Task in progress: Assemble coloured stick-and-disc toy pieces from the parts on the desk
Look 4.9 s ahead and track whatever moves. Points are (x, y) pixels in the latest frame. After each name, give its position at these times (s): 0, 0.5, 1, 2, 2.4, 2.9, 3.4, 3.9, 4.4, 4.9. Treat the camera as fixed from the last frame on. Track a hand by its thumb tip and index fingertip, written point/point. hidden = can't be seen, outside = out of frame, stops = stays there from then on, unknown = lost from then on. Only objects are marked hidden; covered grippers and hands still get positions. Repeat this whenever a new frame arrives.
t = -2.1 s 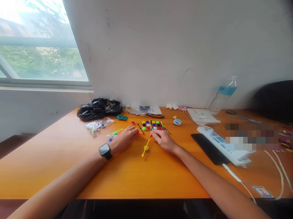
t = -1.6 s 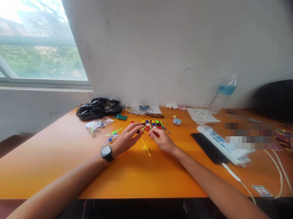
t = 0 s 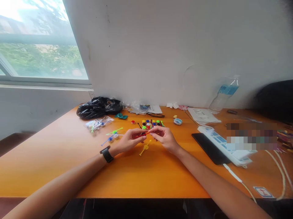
black toy disc: (143, 134) (142, 135) (142, 136) (142, 131) (139, 127) (141, 131) (145, 138) hidden hidden hidden
red arrow stick: (145, 134) (146, 134) (145, 136) (144, 134) (138, 127) (141, 132) (146, 139) (151, 133) (154, 128) (148, 135)
left hand: (148, 137)/(150, 132) (146, 137)/(150, 133) (143, 138)/(147, 137) (144, 132)/(143, 131) (139, 127)/(138, 126) (140, 132)/(141, 130) (148, 140)/(147, 138) (149, 141)/(147, 140) (138, 127)/(139, 130) (142, 136)/(146, 136)
right hand: (150, 133)/(149, 133) (150, 134)/(148, 136) (149, 135)/(146, 137) (164, 124)/(152, 126) (147, 145)/(149, 145) (148, 138)/(148, 134) (147, 141)/(147, 141) (147, 142)/(147, 141) (156, 134)/(154, 135) (154, 135)/(154, 138)

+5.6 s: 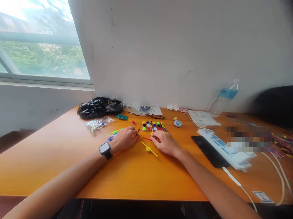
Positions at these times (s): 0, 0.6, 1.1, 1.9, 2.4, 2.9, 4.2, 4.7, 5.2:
yellow stick-and-disc spinner: (148, 149) (148, 149) (148, 149) (148, 149) (148, 149) (147, 147) (118, 135) stops
black toy disc: hidden hidden hidden (143, 135) (141, 131) hidden hidden (122, 133) (122, 133)
red arrow stick: (148, 139) (142, 140) (147, 138) (147, 138) (147, 138) (147, 138) (148, 135) (151, 126) (148, 136)
black arrow stick: (137, 133) (145, 131) (150, 122) (143, 134) (143, 131) hidden hidden hidden hidden
red toy disc: (133, 123) (133, 123) (133, 123) (133, 123) (133, 123) (133, 123) hidden hidden (144, 138)
left hand: (138, 135)/(137, 139) (145, 137)/(142, 135) (144, 134)/(144, 127) (147, 138)/(144, 129) (144, 133)/(142, 128) (128, 133)/(131, 131) (140, 134)/(141, 129) (145, 137)/(146, 135) (148, 142)/(147, 138)
right hand: (152, 137)/(154, 141) (150, 137)/(144, 133) (151, 133)/(149, 134) (148, 136)/(148, 141) (149, 136)/(147, 136) (147, 149)/(148, 147) (154, 134)/(152, 136) (154, 130)/(152, 128) (149, 137)/(147, 139)

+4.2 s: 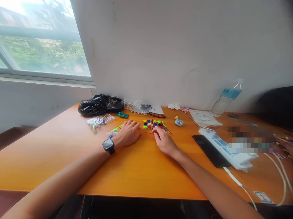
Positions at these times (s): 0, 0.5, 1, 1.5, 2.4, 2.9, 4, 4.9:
red arrow stick: (149, 133) (152, 125) (149, 135) (148, 137) (146, 132) (145, 130) (138, 129) (140, 134)
red toy disc: hidden hidden (145, 136) (146, 138) (146, 132) (144, 131) (137, 129) (140, 135)
left hand: (141, 133)/(142, 127) (146, 136)/(146, 133) (149, 141)/(148, 137) (150, 137)/(149, 137) (145, 132)/(147, 131) (145, 130)/(145, 130) (138, 131)/(136, 126) (127, 134)/(132, 132)
right hand: (155, 133)/(153, 135) (155, 129)/(153, 127) (150, 135)/(148, 137) (150, 137)/(147, 139) (151, 133)/(149, 133) (157, 127)/(154, 137) (157, 126)/(154, 143) (147, 141)/(144, 135)

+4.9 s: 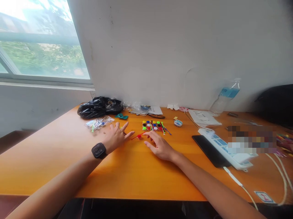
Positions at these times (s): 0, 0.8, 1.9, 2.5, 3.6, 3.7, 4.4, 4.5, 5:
yellow stick-and-disc spinner: hidden (140, 150) (147, 151) stops
red arrow stick: (139, 136) (146, 145) (151, 151) (151, 151) (151, 151) (151, 151) (151, 151) (151, 151) hidden
red toy disc: (139, 136) (146, 146) (151, 149) stops
small clear plastic bag: (136, 107) (136, 107) (134, 107) (117, 89) (131, 97) (133, 98) (142, 105) (142, 105) (134, 110)
left hand: (127, 136)/(132, 133) (141, 126)/(146, 130) (131, 107)/(128, 106) (121, 92)/(119, 89) (135, 97)/(131, 99) (136, 97)/(132, 94) (146, 114)/(149, 94) (145, 113)/(147, 95) (136, 116)/(133, 112)
right hand: (146, 142)/(143, 136) (141, 157)/(142, 138) (140, 164)/(137, 145) (145, 138)/(145, 129) (150, 105)/(150, 100) (150, 106)/(150, 100) (149, 106)/(148, 96) (149, 105)/(149, 97) (152, 153)/(138, 142)

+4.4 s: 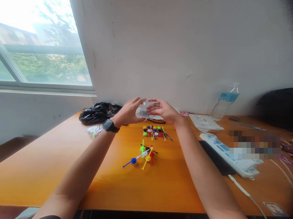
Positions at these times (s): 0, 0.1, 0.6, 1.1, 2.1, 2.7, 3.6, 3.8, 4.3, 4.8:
black toy disc: (147, 149) (147, 149) (147, 148) (147, 148) (150, 101) hidden hidden hidden hidden hidden
red arrow stick: (152, 157) (152, 157) hidden hidden (154, 111) hidden hidden (152, 129) (152, 131) (151, 96)
black arrow stick: (150, 150) (150, 150) (150, 150) (149, 147) (148, 102) hidden hidden hidden hidden hidden
red toy disc: (152, 155) (152, 155) (152, 155) (152, 138) (154, 114) hidden hidden (152, 130) (152, 131) (151, 98)
green stick-and-disc spinner: (143, 148) (143, 148) (143, 148) (141, 146) (157, 96) (150, 99) (137, 115) (136, 115) (136, 118) (139, 115)
white stick-and-disc spinner: (145, 153) (145, 153) (144, 153) (148, 135) (155, 100) (152, 102) hidden hidden hidden hidden
small clear plastic bag: (142, 111) (142, 110) (135, 115) (134, 116) (138, 118) (141, 113) (137, 115) (135, 115) (135, 117) (140, 116)
left hand: (146, 119)/(149, 100) (145, 118)/(148, 101) (136, 121)/(134, 117) (135, 124)/(137, 117) (141, 126)/(146, 116) (146, 120)/(149, 111) (143, 114)/(147, 106) (141, 112)/(144, 106) (141, 115)/(144, 109) (144, 118)/(145, 109)
right hand: (149, 112)/(148, 101) (149, 111)/(149, 102) (153, 160)/(139, 148) (144, 149)/(140, 147) (156, 97)/(158, 97) (148, 101)/(149, 99) (155, 100)/(153, 104) (152, 124)/(153, 124) (152, 129)/(152, 129) (153, 98)/(153, 99)

